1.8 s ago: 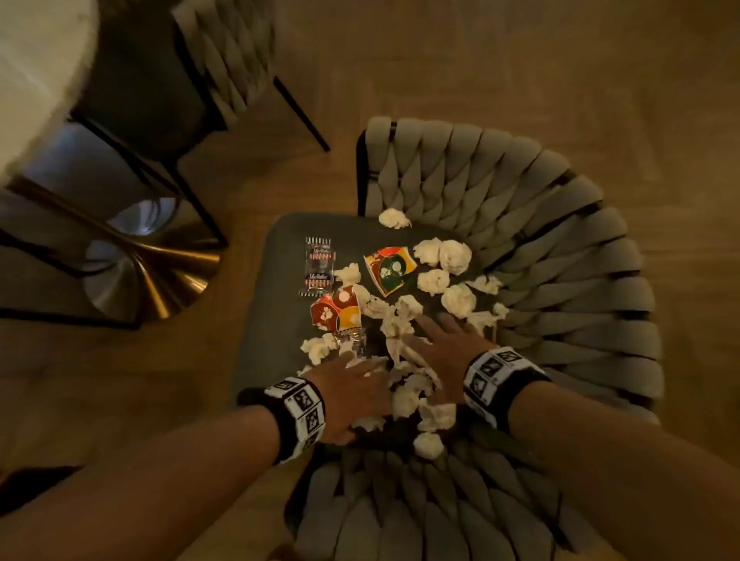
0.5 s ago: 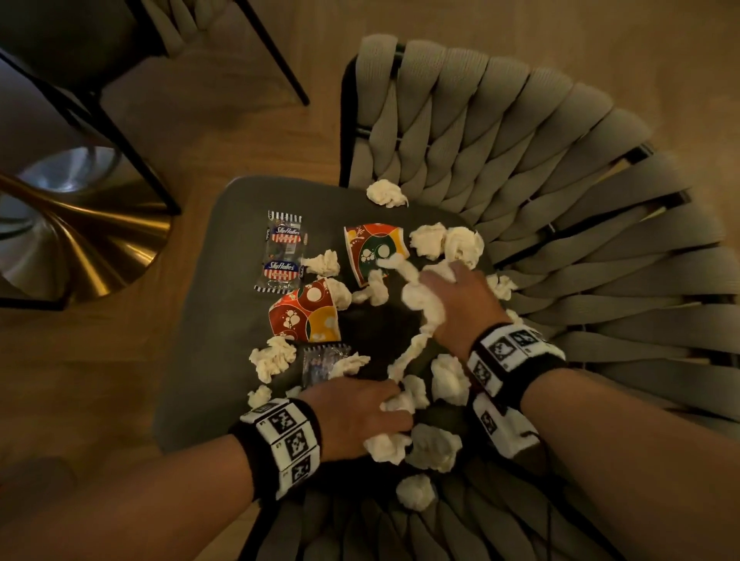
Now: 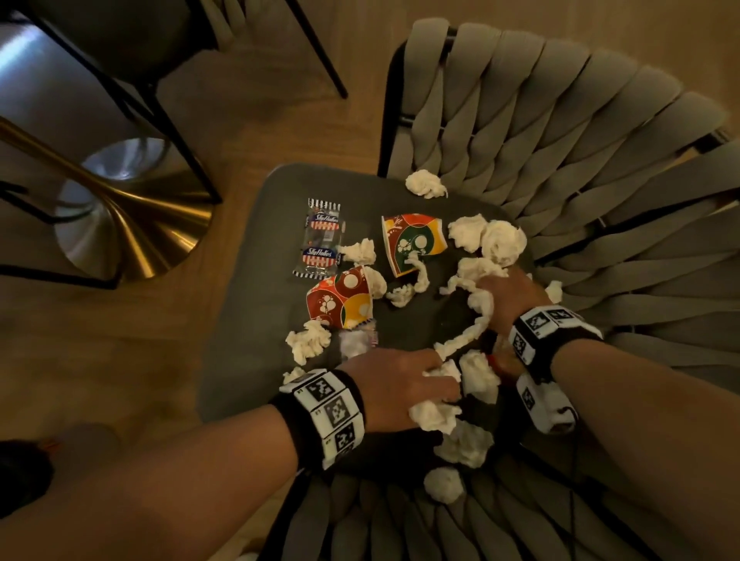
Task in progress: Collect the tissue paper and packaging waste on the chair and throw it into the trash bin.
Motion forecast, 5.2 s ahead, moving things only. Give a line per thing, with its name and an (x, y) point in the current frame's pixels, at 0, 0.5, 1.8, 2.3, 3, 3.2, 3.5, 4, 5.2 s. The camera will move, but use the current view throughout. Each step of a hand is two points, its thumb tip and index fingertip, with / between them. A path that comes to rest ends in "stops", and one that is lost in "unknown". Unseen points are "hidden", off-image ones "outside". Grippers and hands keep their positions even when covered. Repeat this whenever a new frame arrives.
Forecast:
clear plastic wrapper: (357, 340) (357, 340) (357, 340) (357, 340) (282, 449) outside outside outside hidden
long twisted tissue: (466, 334) (450, 349) (391, 346) (429, 343) (394, 338) (225, 358) outside outside (7, 477)
crumpled tissue wad: (434, 415) (382, 412) (338, 383) (338, 403) (272, 419) outside outside outside outside
left hand: (420, 425)/(449, 396) (395, 429)/(409, 389) (351, 415)/(352, 352) (337, 415)/(359, 375) (281, 455)/(305, 395) (34, 554)/outside outside outside outside
right hand: (473, 298)/(471, 275) (481, 335)/(487, 321) (445, 363)/(436, 340) (509, 333)/(513, 317) (476, 369)/(470, 322) (295, 449)/(287, 346) outside outside outside

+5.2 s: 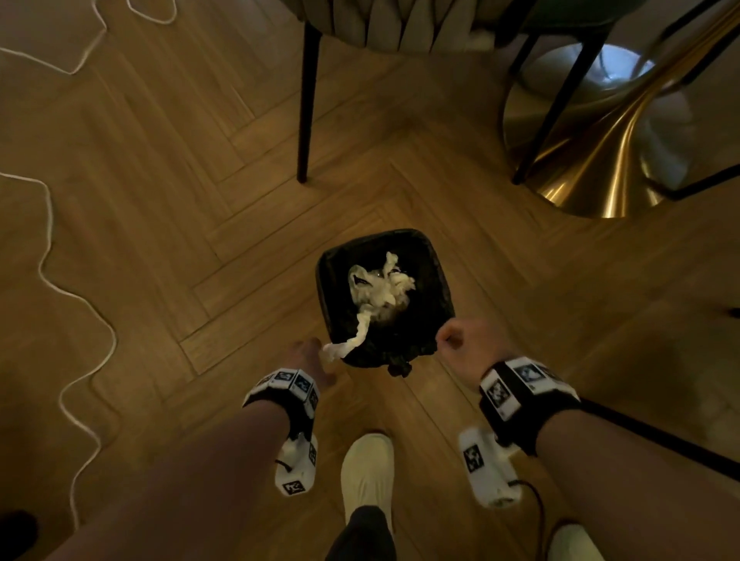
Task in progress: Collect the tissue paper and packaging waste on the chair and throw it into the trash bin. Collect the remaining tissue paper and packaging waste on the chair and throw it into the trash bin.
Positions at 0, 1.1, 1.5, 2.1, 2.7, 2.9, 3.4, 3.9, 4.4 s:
left hand: (335, 375)/(321, 350) (397, 296)/(378, 280) unknown
right hand: (438, 346)/(433, 346) (525, 443)/(518, 448) unknown

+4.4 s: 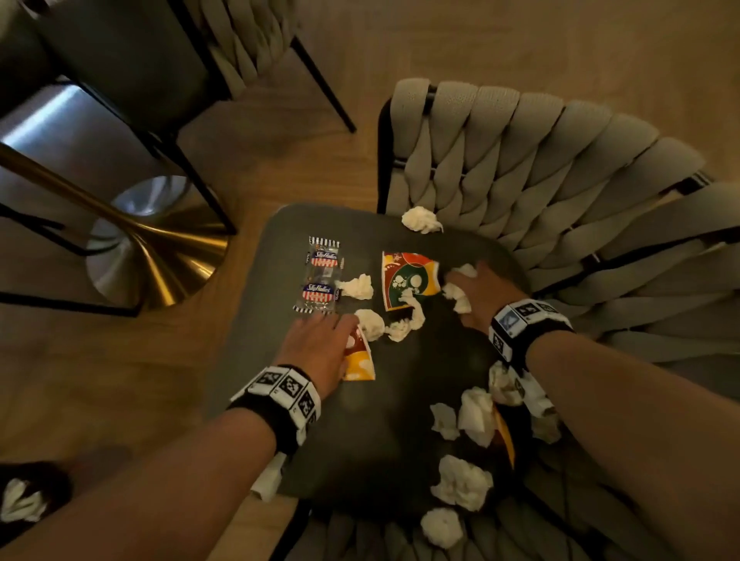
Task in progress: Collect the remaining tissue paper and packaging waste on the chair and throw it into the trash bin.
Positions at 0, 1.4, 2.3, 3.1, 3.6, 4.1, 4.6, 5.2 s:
flattened red and yellow paper cup: (356, 356) (421, 295) (433, 250) (405, 276) outside outside outside outside
flattened green and orange paper cup: (409, 279) (428, 270) (449, 252) (424, 270) (78, 413) outside hidden hidden
bunch of crumpled tissue balls: (460, 289) (500, 296) (520, 281) (507, 309) (320, 347) outside outside outside
crumpled tissue ball: (421, 220) (421, 220) (426, 212) (434, 268) (40, 413) outside outside outside
left hand: (353, 359)/(356, 316) (427, 321)/(422, 276) (437, 283)/(432, 223) (422, 309)/(407, 259) (66, 496)/(33, 420) outside outside outside
right hand: (463, 320)/(449, 278) (492, 318)/(490, 278) (510, 300)/(510, 266) (496, 330)/(496, 292) (306, 391)/(299, 330) outside outside outside

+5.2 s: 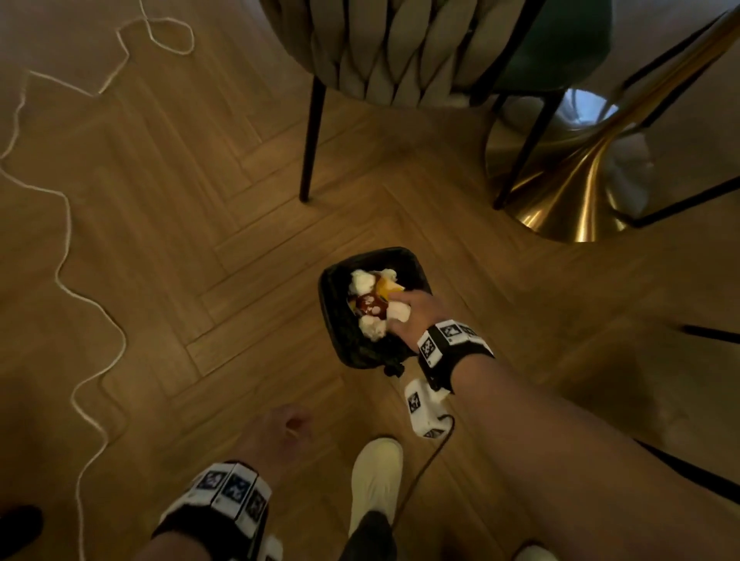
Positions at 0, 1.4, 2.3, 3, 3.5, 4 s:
left hand: (311, 424)/(315, 417) outside outside outside outside outside
right hand: (386, 320)/(389, 296) outside outside outside outside outside

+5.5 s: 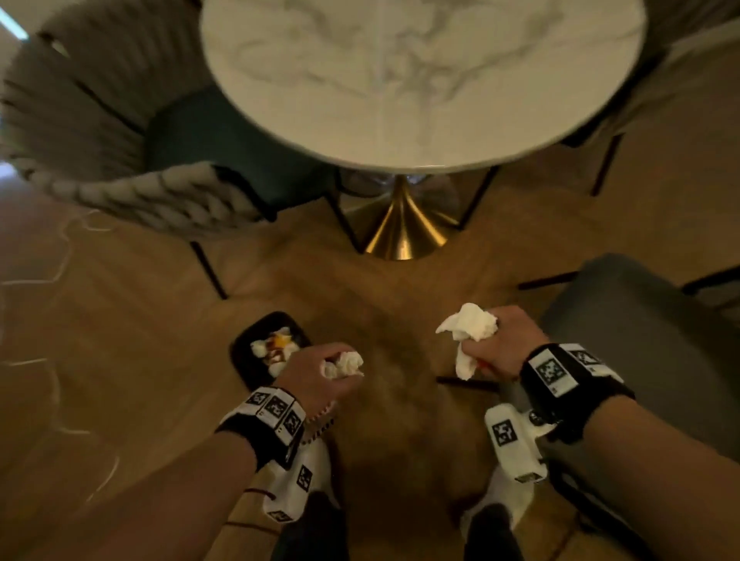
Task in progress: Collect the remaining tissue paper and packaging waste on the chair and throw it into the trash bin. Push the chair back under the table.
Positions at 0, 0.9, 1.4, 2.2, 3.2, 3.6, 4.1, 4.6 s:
SkyFlakes cracker wrapper: (320, 422) (262, 390) (273, 383) (289, 371) (289, 371) (289, 371) hidden hidden
round tissue ball: (346, 364) (252, 355) (257, 347) hidden hidden hidden hidden hidden
loosely crumpled tissue: (331, 370) (246, 360) hidden hidden hidden hidden hidden hidden
oblong crumpled tissue: (467, 323) (279, 349) (264, 332) hidden hidden hidden hidden hidden
flat orange packaging piece: hidden (272, 368) (268, 349) hidden hidden hidden hidden hidden
left hand: (368, 377)/(362, 355) (261, 358)/(253, 350) (264, 349)/(257, 338) (227, 403)/(231, 401) outside outside outside outside
right hand: (464, 347)/(472, 343) (271, 363)/(276, 347) (276, 348)/(281, 343) (314, 389)/(317, 390) outside outside outside outside

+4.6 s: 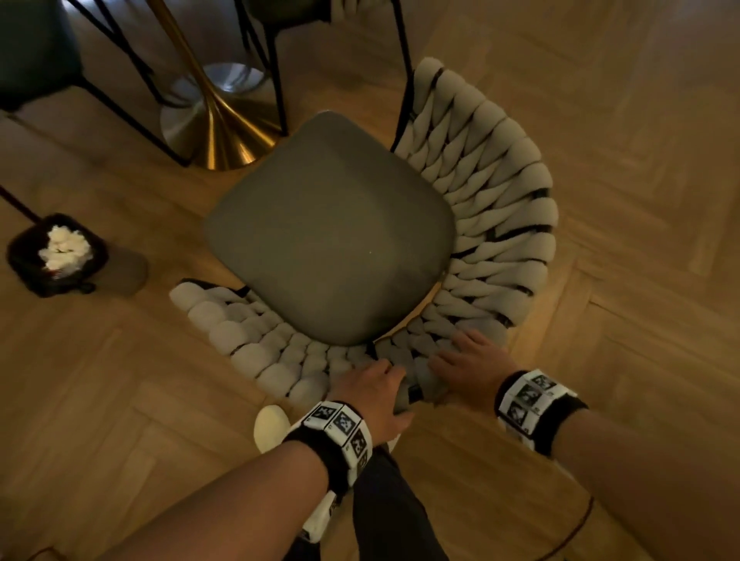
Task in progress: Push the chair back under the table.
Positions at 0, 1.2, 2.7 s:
left hand: (418, 412)/(405, 374) (236, 364)/(231, 333) (141, 250)/(146, 240)
right hand: (449, 405)/(445, 370) (286, 350)/(321, 315) (190, 242)/(228, 223)

